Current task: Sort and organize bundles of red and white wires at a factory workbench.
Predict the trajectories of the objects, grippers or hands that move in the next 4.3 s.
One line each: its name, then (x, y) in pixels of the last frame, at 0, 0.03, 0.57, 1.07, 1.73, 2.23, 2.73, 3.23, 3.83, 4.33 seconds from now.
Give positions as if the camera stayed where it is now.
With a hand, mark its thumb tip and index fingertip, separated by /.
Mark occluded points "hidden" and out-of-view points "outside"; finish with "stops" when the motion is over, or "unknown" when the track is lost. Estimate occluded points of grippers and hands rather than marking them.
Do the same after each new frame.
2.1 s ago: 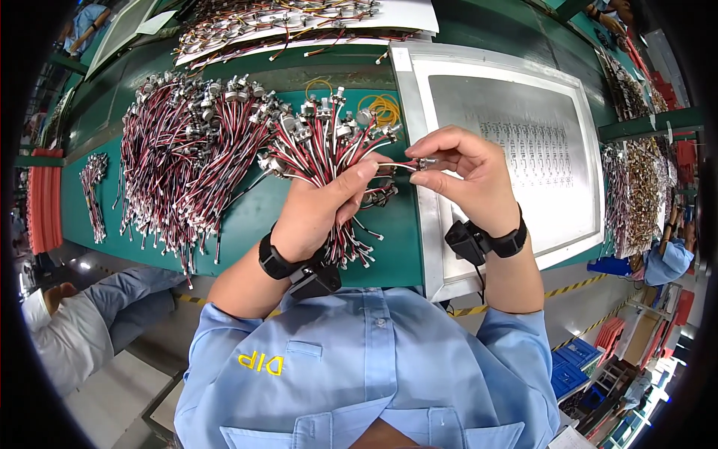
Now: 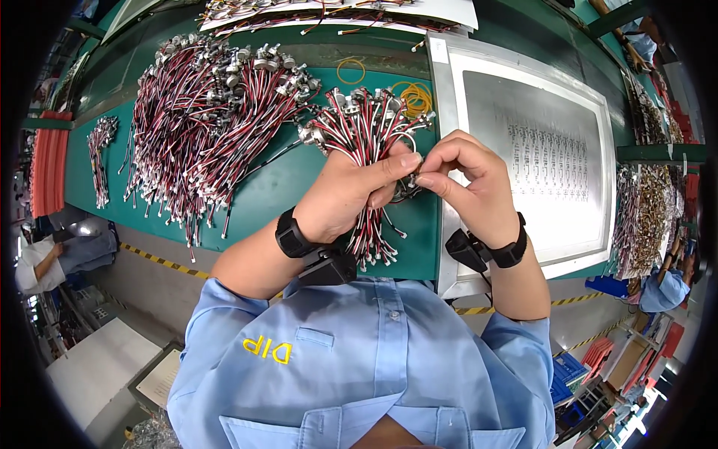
single wire lead with metal potentiometer: hidden hidden (401, 225) (439, 194) (448, 158) (442, 158) (435, 219) (433, 160) (433, 164) (422, 167)
left hand: (411, 156)/(406, 162) (412, 158)/(406, 164) (394, 138)/(394, 145) (404, 141)/(417, 154) (410, 165)/(415, 187) unknown
right hand: (421, 185)/(429, 170) (420, 184)/(429, 171) (404, 226)/(411, 210) (455, 214)/(452, 189) (467, 168)/(463, 142) (475, 146)/(455, 136) (483, 208)/(467, 194) (447, 173)/(453, 143) (451, 176)/(452, 144) (438, 178)/(432, 167)

